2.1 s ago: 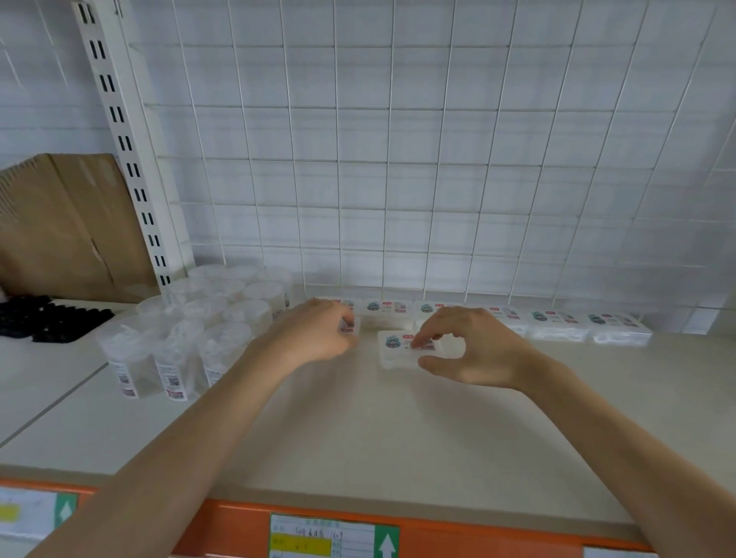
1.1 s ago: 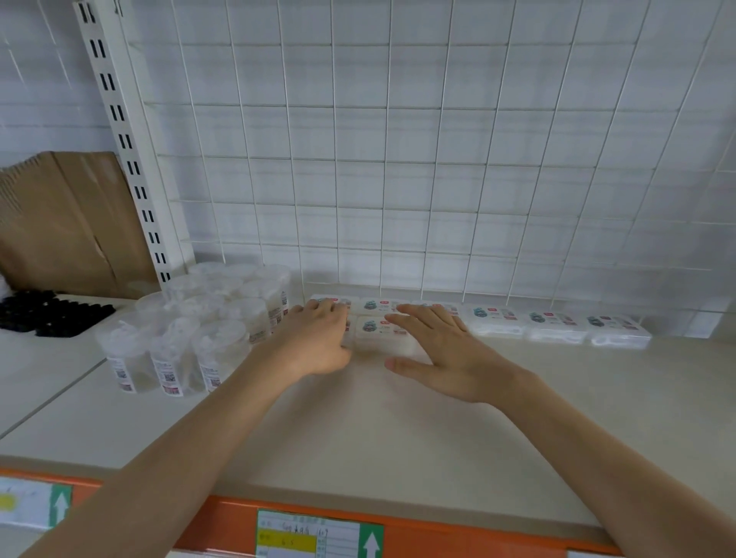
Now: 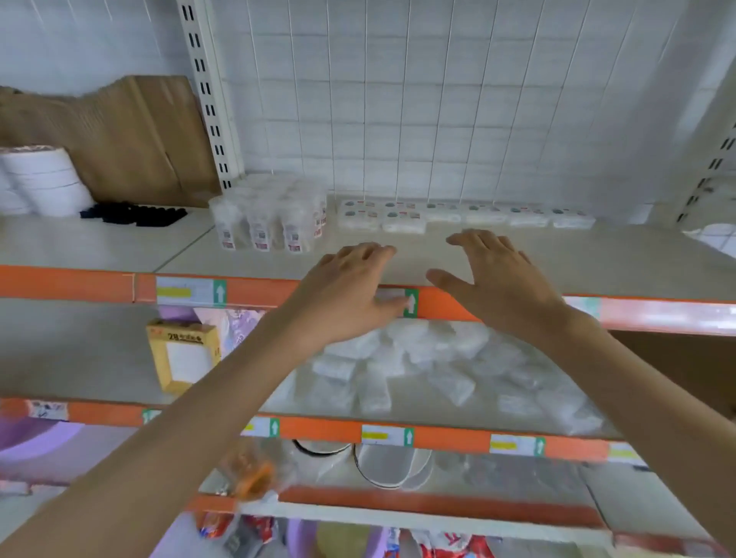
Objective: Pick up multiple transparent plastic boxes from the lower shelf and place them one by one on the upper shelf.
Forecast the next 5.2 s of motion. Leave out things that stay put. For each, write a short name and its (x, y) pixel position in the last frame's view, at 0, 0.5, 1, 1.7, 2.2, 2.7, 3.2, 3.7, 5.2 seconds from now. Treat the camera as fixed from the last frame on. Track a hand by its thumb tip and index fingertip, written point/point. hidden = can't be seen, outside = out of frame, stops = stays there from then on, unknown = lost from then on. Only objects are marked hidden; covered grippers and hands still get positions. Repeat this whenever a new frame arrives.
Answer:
transparent plastic box with label: (375, 391) (375, 391) (375, 391) (389, 396) (392, 398) (382, 402) (377, 420) (406, 338) (415, 262)
transparent plastic box with label: (452, 383) (452, 383) (452, 383) (446, 393) (447, 392) (448, 409) (457, 428) (504, 342) (447, 191)
left hand: (410, 295)/(397, 240) (379, 448)/(375, 395) (392, 412)/(392, 380) (384, 405)/(384, 375) (394, 412)/(387, 381) (380, 420)/(382, 382) (375, 442)/(381, 389) (408, 373)/(419, 307) (434, 181)/(429, 193)
right hand: (430, 268)/(448, 235) (424, 408)/(438, 369) (434, 400)/(444, 377) (437, 401)/(449, 383) (434, 400)/(447, 380) (433, 421)/(443, 393) (438, 446)/(448, 404) (479, 367)/(493, 321) (434, 207)/(442, 177)

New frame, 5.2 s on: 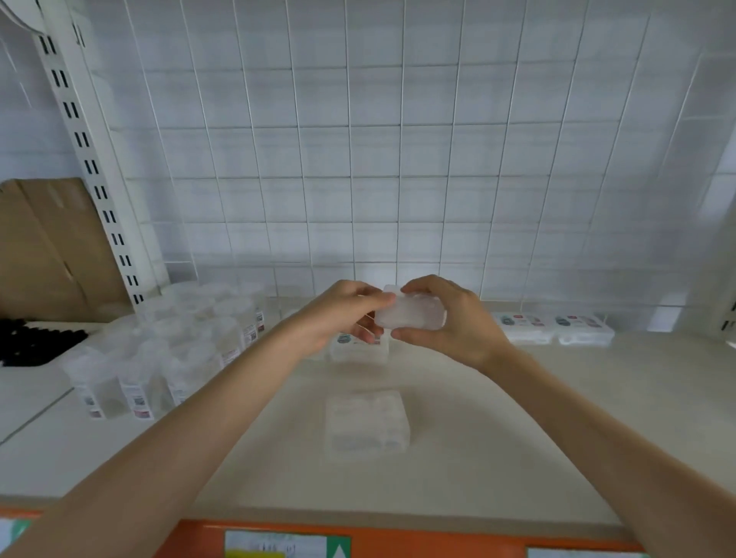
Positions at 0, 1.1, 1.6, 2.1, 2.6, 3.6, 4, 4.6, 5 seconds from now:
transparent plastic box with label: (411, 311) (397, 307) (403, 318) (408, 307) (407, 318) (419, 343) (419, 344) (419, 345) (416, 353)
left hand: (392, 296)/(389, 308) (375, 291)/(376, 296) (380, 308)/(392, 287) (393, 306)/(396, 304) (385, 312)/(397, 304) (370, 350)/(373, 324) (370, 350)/(374, 325) (376, 349)/(373, 328) (360, 337)/(357, 319)
right hand: (392, 335)/(403, 292) (425, 322)/(419, 294) (422, 307)/(415, 299) (419, 318)/(418, 295) (405, 342)/(411, 290) (410, 354)/(421, 325) (408, 353)/(421, 329) (400, 346)/(409, 325) (387, 451)/(365, 392)

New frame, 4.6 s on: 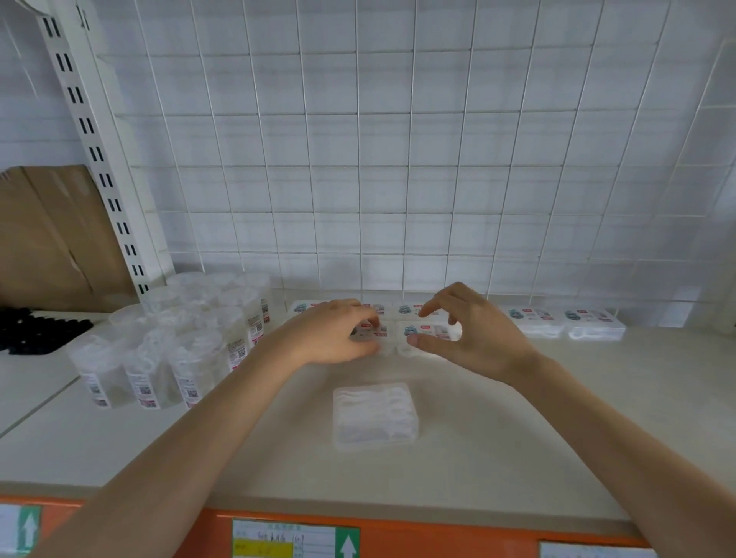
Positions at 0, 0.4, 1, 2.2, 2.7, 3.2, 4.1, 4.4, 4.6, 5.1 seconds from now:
transparent plastic box with label: (375, 415) (374, 416) (413, 323) (412, 296) (415, 314) (416, 299) (403, 320) (414, 316) (432, 309) (488, 323)
left hand: (383, 341)/(379, 321) (367, 329)/(363, 312) (389, 298)/(390, 307) (384, 291)/(383, 294) (385, 305)/(397, 285) (397, 308)/(398, 298) (380, 295)/(398, 298) (379, 291)/(377, 282) (397, 311)/(394, 295) (416, 353)/(417, 323)
right hand: (408, 338)/(417, 318) (395, 444)/(372, 384) (420, 347)/(419, 301) (437, 314)/(432, 286) (438, 297)/(428, 286) (428, 313)/(425, 289) (409, 345)/(413, 305) (417, 340)/(425, 307) (435, 331)/(444, 300) (492, 346)/(500, 320)

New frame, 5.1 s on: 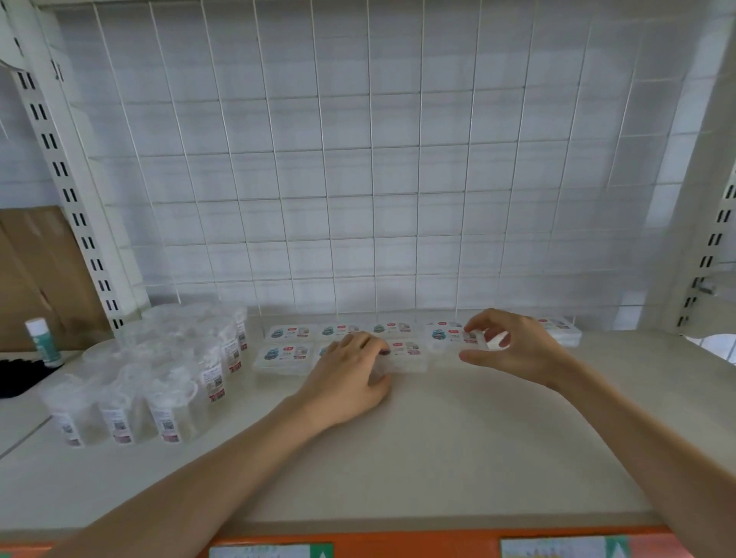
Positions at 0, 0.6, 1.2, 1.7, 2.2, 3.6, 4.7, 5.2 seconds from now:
transparent plastic box with label: (457, 337) (457, 353) (456, 352) (449, 350) (455, 356) stops
left hand: (389, 370)/(390, 341) (390, 373)/(401, 340) (391, 372)/(400, 337) (405, 384)/(393, 332) (407, 447)/(374, 361) outside outside outside
right hand: (460, 358)/(466, 334) (464, 368)/(467, 347) (453, 371)/(452, 340) (422, 367)/(422, 330) (418, 414)/(424, 358) outside outside outside

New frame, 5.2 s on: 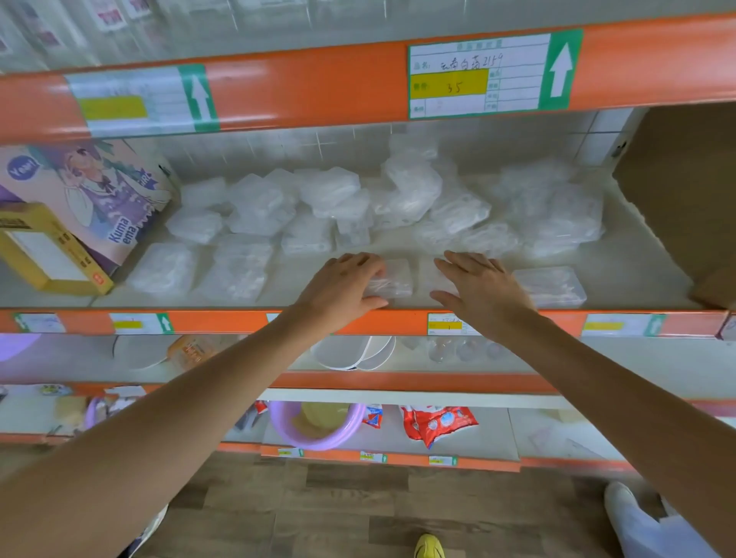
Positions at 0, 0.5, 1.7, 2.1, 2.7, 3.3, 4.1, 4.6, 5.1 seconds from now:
transparent plastic box with label: (388, 278) (367, 279) (185, 230) outside (394, 4) (384, 7) stops
transparent plastic box with label: (460, 280) (445, 278) (402, 231) outside outside outside outside outside outside
left hand: (383, 298)/(378, 273) (367, 299)/(360, 261) (145, 302)/(206, 177) (225, 21)/outside (422, 7)/outside outside outside outside outside
right hand: (435, 286)/(437, 252) (434, 291)/(438, 256) (368, 288)/(379, 184) (429, 24)/outside outside outside outside outside outside

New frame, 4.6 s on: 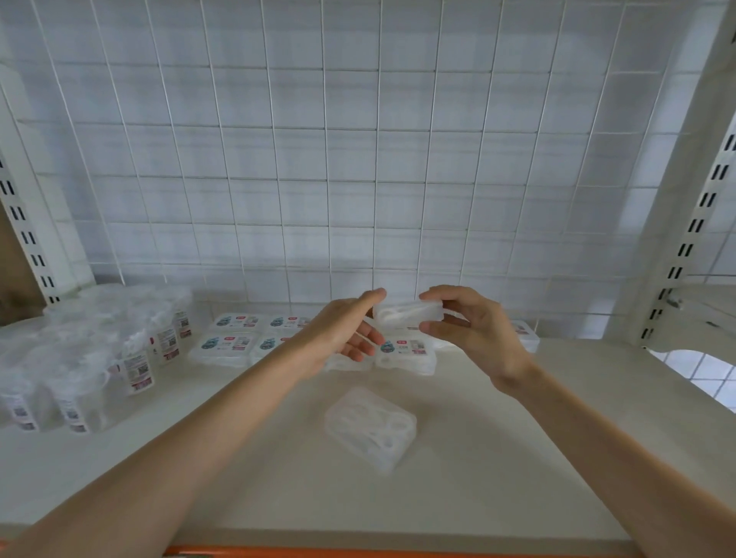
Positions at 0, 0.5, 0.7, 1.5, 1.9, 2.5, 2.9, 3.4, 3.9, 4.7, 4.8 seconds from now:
transparent plastic box with label: (370, 428) (370, 428) (370, 428) (370, 428) (370, 428) (370, 428) (370, 428) (370, 428) (370, 428) (373, 380) (373, 374)
transparent plastic box with label: (408, 314) (412, 316) (410, 327) (418, 324) (441, 318) (472, 347) (471, 354) (469, 355) (475, 370) stops
left hand: (383, 293)/(383, 318) (391, 313)/(392, 293) (391, 311)/(391, 296) (392, 310)/(400, 309) (404, 317)/(402, 307) (403, 354)/(407, 343) (401, 356)/(407, 343) (405, 359)/(407, 344) (402, 342)/(405, 332) (338, 336)/(331, 365) (338, 334)/(339, 361)
right hand: (422, 328)/(422, 300) (437, 302)/(436, 289) (428, 320)/(421, 307) (420, 349)/(421, 302) (434, 342)/(442, 303) (468, 367)/(471, 334) (465, 369)/(470, 342) (464, 371)/(464, 346) (439, 357)/(444, 349) (381, 420)/(370, 358) (386, 410)/(375, 346)

